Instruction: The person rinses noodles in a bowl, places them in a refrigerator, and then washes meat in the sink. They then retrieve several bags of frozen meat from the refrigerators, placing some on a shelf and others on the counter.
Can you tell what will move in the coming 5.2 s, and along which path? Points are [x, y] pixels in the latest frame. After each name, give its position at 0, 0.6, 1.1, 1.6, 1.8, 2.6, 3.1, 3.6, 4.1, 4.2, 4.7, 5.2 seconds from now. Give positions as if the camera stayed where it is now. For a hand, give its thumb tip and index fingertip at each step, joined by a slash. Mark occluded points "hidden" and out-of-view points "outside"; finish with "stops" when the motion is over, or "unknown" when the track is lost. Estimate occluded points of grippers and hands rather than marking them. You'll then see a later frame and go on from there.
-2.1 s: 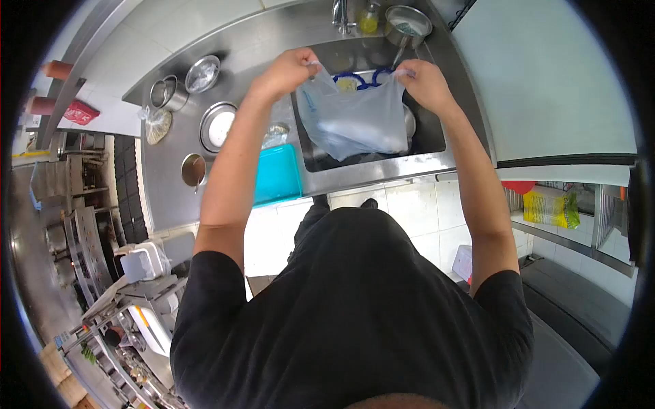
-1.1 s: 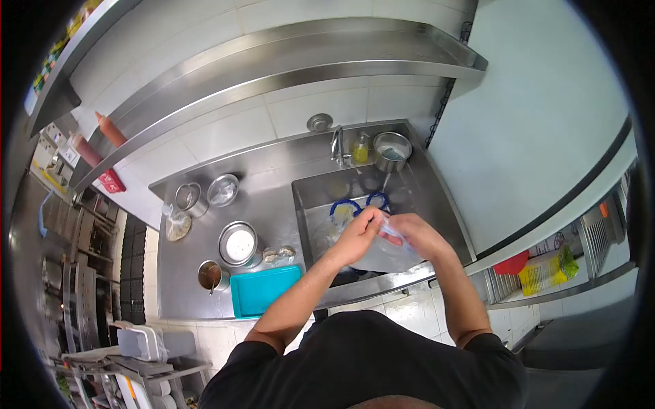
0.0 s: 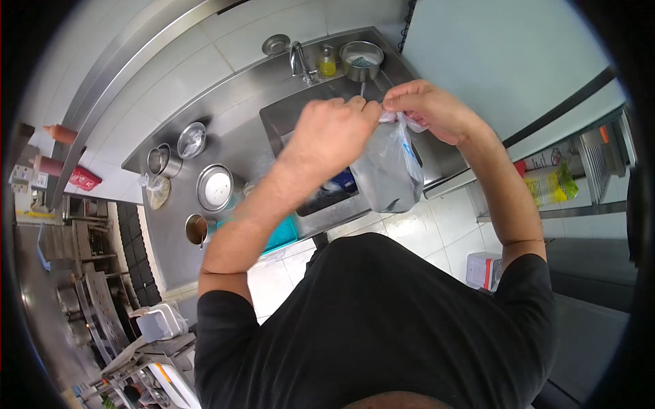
translucent plastic bag with food: [391, 167] [391, 175] [434, 59] outside outside hidden hidden hidden hidden hidden hidden hidden
steel bowl of white liquid: [216, 188] [216, 188] [216, 188] [216, 188] [216, 188] [215, 188] [216, 151] [217, 142] [188, 153] [188, 158] [220, 159] [219, 152]
steel bowl of noodles: hidden hidden hidden hidden hidden [216, 189] [219, 152] [219, 141] [222, 140] [228, 138] [297, 118] [325, 123]
left hand: [372, 121]/[366, 115] [379, 133]/[382, 145] [561, 160]/[554, 143] [416, 34]/[411, 2] [277, 152]/[267, 137] [200, 202]/[201, 206] [202, 161]/[197, 162] [200, 146]/[195, 145] [173, 162]/[172, 164] [174, 167]/[173, 169] [207, 169]/[203, 172] [310, 118]/[309, 116]
right hand: [388, 104]/[386, 115] [401, 180]/[416, 170] [495, 50]/[481, 45] unknown

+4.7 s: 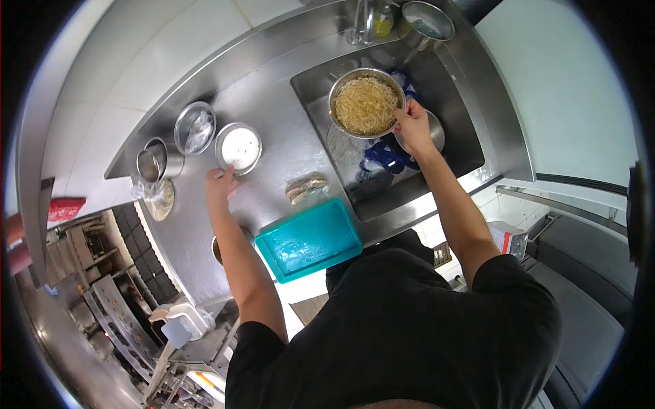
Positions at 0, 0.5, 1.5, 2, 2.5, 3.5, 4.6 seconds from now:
steel bowl of noodles: [366, 103] [405, 114] [367, 110] [370, 111] [371, 109] [349, 102] [364, 109]
left hand: [226, 168]/[219, 171] [382, 104]/[378, 100] [345, 118]/[338, 124] [355, 115]/[347, 116] [366, 117]/[359, 111] [375, 113]/[371, 109] [354, 129]/[343, 125]
right hand: [393, 111]/[402, 112] [431, 106]/[428, 102] [361, 119]/[369, 89] [360, 118]/[374, 89] [358, 117]/[377, 89] [352, 118]/[371, 95] [401, 67]/[392, 59]

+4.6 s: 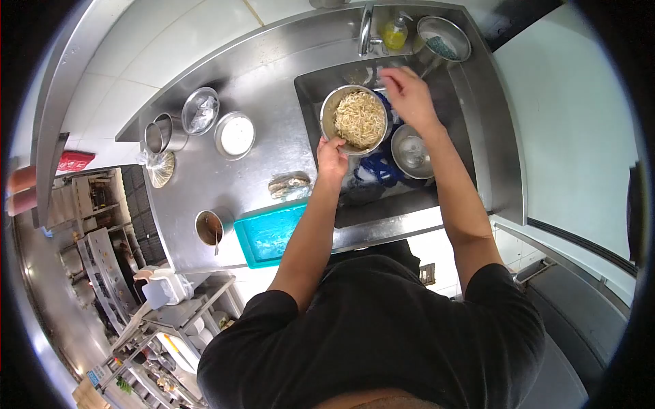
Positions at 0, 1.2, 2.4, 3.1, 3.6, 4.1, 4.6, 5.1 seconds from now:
steel bowl of noodles: [355, 120] [358, 101] [333, 78] [329, 90] [398, 93] [417, 82] [387, 95] [328, 98]
left hand: [341, 137]/[332, 132] [340, 93]/[331, 89] [325, 93]/[321, 106] [311, 104]/[301, 102] [360, 70]/[365, 76] [377, 96]/[391, 92] [374, 59]/[377, 72] [300, 109]/[310, 99]
right hand: [390, 83]/[383, 74] [351, 72]/[349, 64] [357, 64]/[357, 54] [354, 82]/[363, 87] [422, 105]/[429, 107] [431, 108]/[438, 99] [414, 101]/[410, 89] [341, 54]/[338, 59]

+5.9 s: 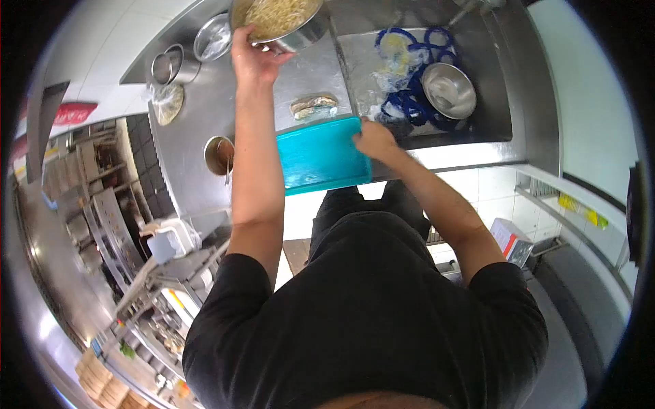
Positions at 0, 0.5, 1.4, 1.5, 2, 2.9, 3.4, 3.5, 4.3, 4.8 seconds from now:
steel bowl of noodles: [278, 17] [268, 25] [477, 152] [506, 202] [531, 285] [530, 317] [530, 316] [527, 318] [444, 340] [428, 340]
teal plastic tray: [321, 155] [432, 92] [387, 90] stops
glass refrigerator door: hidden hidden [434, 404] [434, 404] [434, 404] [447, 396] [481, 399] [476, 407] [374, 366] [363, 363]
left hand: [252, 27]/[261, 24] [237, 40]/[253, 31] [468, 153]/[468, 134] [502, 199]/[503, 185] [535, 284]/[534, 274] [541, 310]/[535, 308] [541, 312]/[535, 309] [539, 314]/[533, 312] [454, 338]/[450, 335] [436, 338]/[438, 333]
right hand: [355, 135]/[364, 126] [465, 104]/[471, 107] [434, 295]/[439, 295] [436, 355]/[432, 357] [461, 388]/[461, 392] outside [517, 406]/[513, 408] [516, 407]/outside [373, 399]/[367, 393] [362, 401]/[358, 396]

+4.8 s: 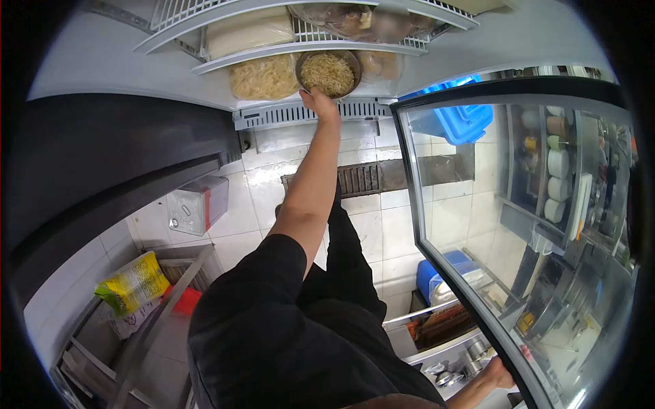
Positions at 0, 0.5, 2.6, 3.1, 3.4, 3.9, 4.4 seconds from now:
small steel cup: hidden hidden [474, 378] [474, 378] [476, 376] [474, 373] [491, 378]
left hand: [312, 85]/[302, 83] [311, 74]/[300, 76] [262, 314]/[264, 298] outside [479, 376]/[484, 370] [480, 373]/[480, 369] [498, 380]/[498, 376]
right hand: [527, 367]/[529, 355] [525, 367]/[526, 361] [137, 236]/[120, 209] [368, 382]/[360, 384] [427, 389]/[427, 391] [470, 373]/[466, 373] [476, 367]/[471, 370]

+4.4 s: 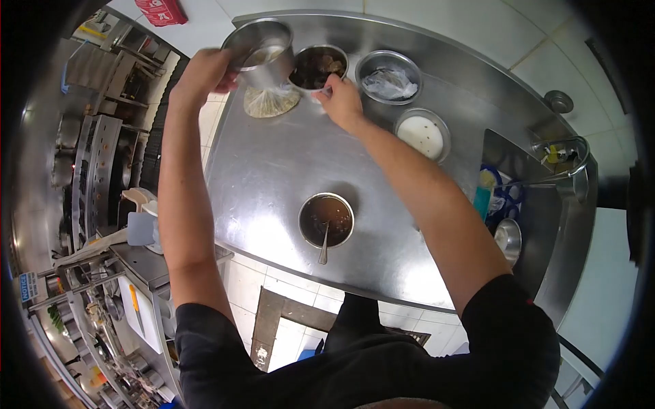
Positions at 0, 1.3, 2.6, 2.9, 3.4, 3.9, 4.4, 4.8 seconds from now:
small steel cup: [260, 52] [380, 148] stops
steel pot of dark meat: [318, 69] [549, 186] [531, 181] [529, 170] [531, 163] [530, 173] [538, 180] [527, 170]
left hand: [232, 53]/[234, 68] [546, 172]/[530, 166] [546, 175]/[536, 159] [549, 187]/[546, 162] [555, 195]/[561, 173] [544, 163]/[540, 160] [548, 174]/[542, 163] [534, 160]/[530, 159]
right hand: [314, 94]/[328, 88] [547, 214]/[551, 216] [536, 179]/[544, 170] [539, 178]/[542, 170] [526, 166]/[526, 154] [531, 173]/[535, 159] [536, 184]/[545, 172] [536, 185]/[537, 172]

